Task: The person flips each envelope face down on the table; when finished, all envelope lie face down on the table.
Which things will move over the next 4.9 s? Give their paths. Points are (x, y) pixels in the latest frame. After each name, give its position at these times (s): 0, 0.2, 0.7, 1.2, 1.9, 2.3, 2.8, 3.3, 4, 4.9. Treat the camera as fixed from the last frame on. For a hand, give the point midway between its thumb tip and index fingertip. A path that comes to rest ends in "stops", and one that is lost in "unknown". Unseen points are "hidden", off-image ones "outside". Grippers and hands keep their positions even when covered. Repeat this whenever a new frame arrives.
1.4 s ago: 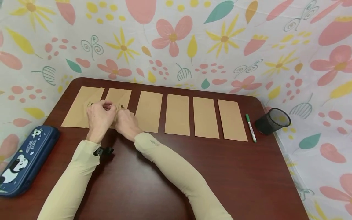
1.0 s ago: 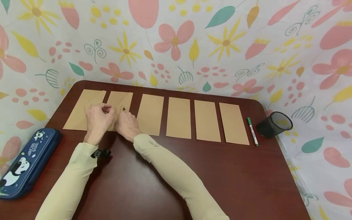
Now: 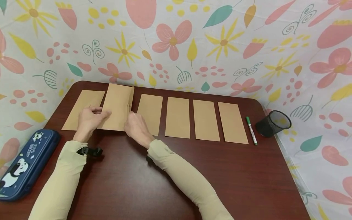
brown paper envelope: (116, 108) (116, 108) (116, 106) (117, 106) (120, 105) (120, 101) (113, 97) (114, 99) (113, 103) (118, 110)
left hand: (113, 110) (114, 110) (115, 110) (116, 111) (118, 112) (125, 107) (124, 109) (118, 112) (112, 112) (114, 121)
right hand: (135, 123) (135, 124) (133, 115) (132, 117) (130, 115) (127, 112) (119, 115) (122, 114) (129, 113) (131, 122)

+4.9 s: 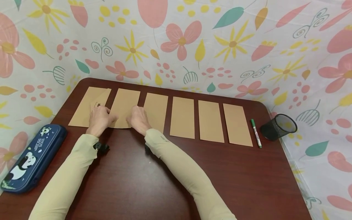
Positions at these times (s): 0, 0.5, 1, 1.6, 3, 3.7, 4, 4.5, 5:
brown paper envelope: (90, 106) (90, 106) (90, 106) (90, 106) (88, 103) (91, 101) (93, 101) (98, 101) (93, 95)
left hand: (119, 118) (118, 118) (115, 109) (92, 97) (85, 106) (90, 105) (92, 105) (96, 107) (104, 101)
right hand: (137, 120) (136, 120) (132, 118) (103, 118) (110, 115) (112, 110) (112, 109) (110, 108) (103, 105)

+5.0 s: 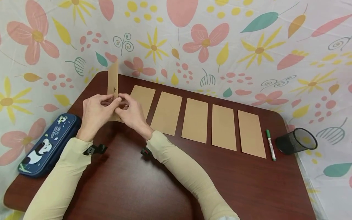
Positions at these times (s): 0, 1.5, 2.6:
brown paper envelope: (113, 90) (111, 92) (108, 98)
left hand: (123, 96) (107, 98) (102, 106)
right hand: (121, 101) (126, 103) (119, 109)

